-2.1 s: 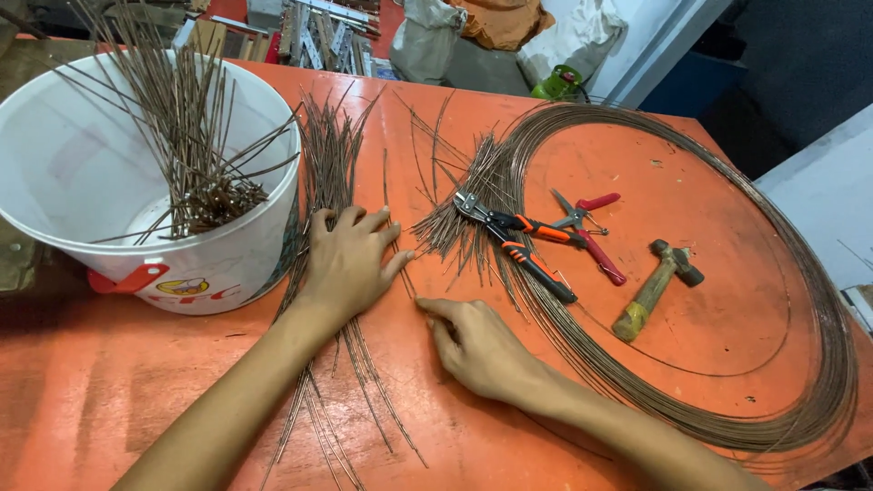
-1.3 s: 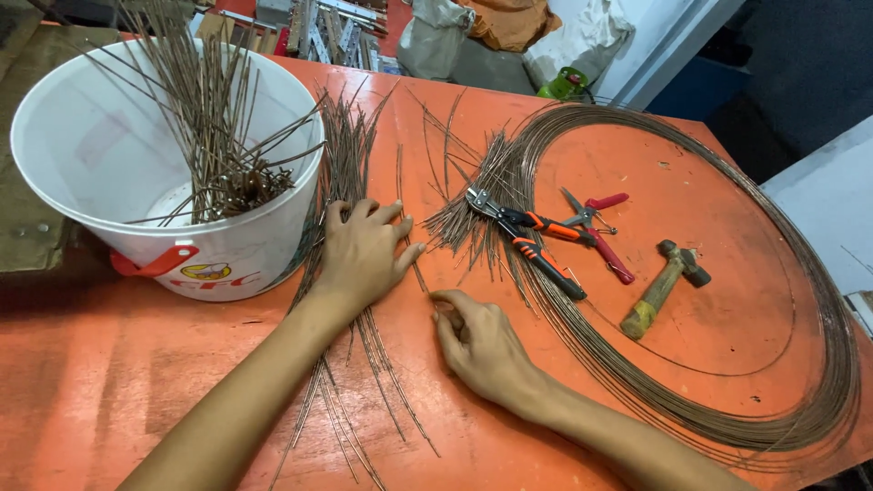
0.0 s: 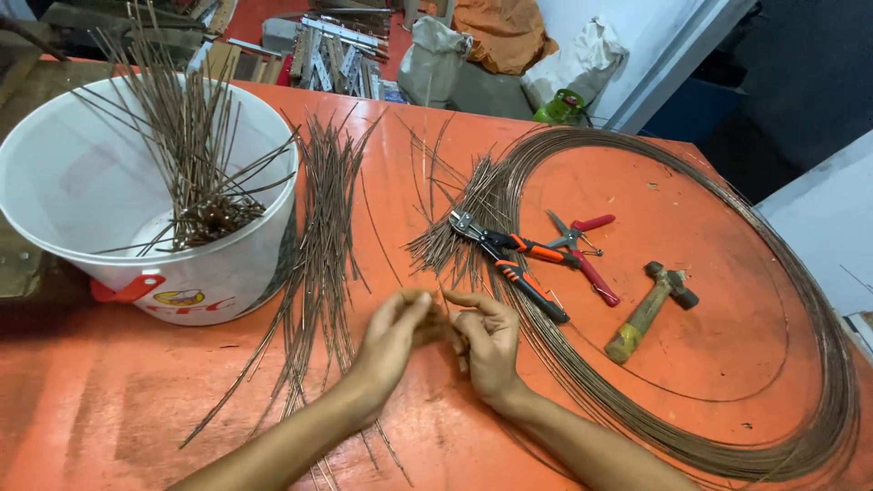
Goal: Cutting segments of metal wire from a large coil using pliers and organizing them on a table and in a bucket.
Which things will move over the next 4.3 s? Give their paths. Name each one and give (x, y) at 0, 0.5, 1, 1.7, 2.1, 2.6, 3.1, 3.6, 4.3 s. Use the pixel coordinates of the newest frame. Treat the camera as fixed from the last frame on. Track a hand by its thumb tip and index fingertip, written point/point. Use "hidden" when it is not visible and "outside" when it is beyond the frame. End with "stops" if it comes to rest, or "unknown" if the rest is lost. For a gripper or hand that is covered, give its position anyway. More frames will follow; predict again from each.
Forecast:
black and orange cutting pliers: (502, 252) (502, 252) (502, 252) (502, 252) (505, 247) (506, 271) (489, 304) (485, 307) (480, 307)
long copper-coloured wire strand: (442, 297) (435, 298) (435, 299) (413, 286) (419, 289) (419, 291) (421, 294) stops
left hand: (426, 298)/(436, 302) (435, 302)/(445, 323) (439, 305)/(449, 326) (411, 288)/(408, 313) (418, 291)/(416, 314) (420, 291)/(418, 315) (423, 296)/(421, 313) stops
right hand: (459, 310)/(441, 300) (451, 318)/(436, 305) (449, 316)/(434, 298) (493, 297)/(518, 224) (503, 279)/(515, 236) (499, 299)/(501, 305) (496, 327)/(487, 313) (486, 331)/(498, 330) (485, 341)/(493, 326)

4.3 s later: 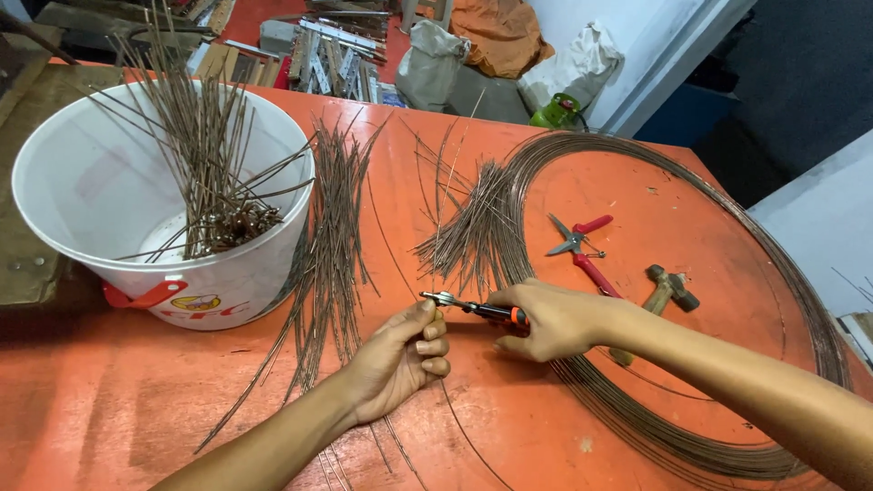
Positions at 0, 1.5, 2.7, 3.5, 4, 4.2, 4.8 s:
black and orange cutting pliers: (488, 311) (485, 311) (499, 270) (493, 277) (508, 231) (489, 239) (488, 244)
right hand: (495, 345)/(501, 330) (501, 329)/(518, 327) (475, 298)/(502, 315) (470, 303)/(490, 304) (489, 243)/(521, 221) (472, 252)/(506, 228) (471, 254)/(501, 220)

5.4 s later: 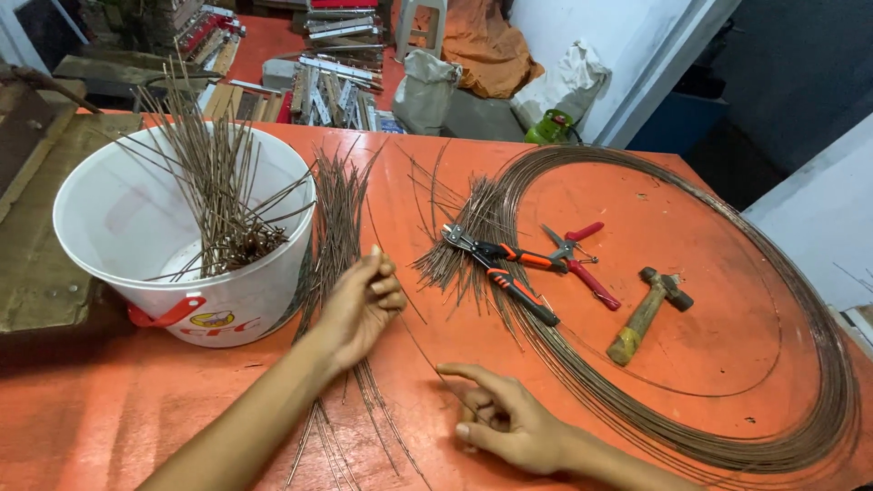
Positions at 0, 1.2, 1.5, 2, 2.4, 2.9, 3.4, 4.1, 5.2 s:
long copper-coloured wire strand: (412, 334) (412, 278) (408, 280) (404, 282) (403, 282) (402, 281) (403, 282) (420, 305) (422, 318)
left hand: (377, 255)/(383, 266) (404, 286)/(390, 258) (400, 276)/(390, 253) (398, 275)/(399, 260) (399, 273)/(397, 262) (397, 274)/(398, 262) (398, 274)/(397, 260) (416, 278)/(396, 259) (429, 301)/(394, 259)
right hand: (455, 428)/(436, 369) (423, 297)/(414, 282) (421, 298)/(408, 284) (417, 305)/(405, 291) (415, 304)/(405, 291) (415, 302)/(405, 289) (417, 302)/(408, 287) (442, 335)/(431, 323) (446, 354)/(430, 333)

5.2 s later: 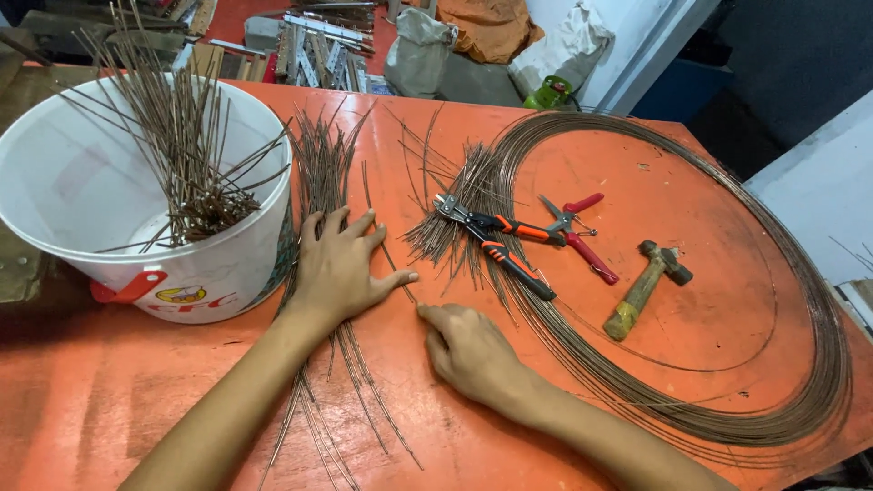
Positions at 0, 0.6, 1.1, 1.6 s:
long copper-coloured wire strand: (411, 295) (412, 295) (433, 287) (445, 278)
left hand: (418, 277)/(381, 232) (419, 273)/(383, 232) (405, 248)/(393, 208) (435, 275)/(447, 274)
right hand: (436, 332)/(419, 310) (434, 324)/(418, 314) (447, 306)/(434, 292) (485, 270)/(445, 278)

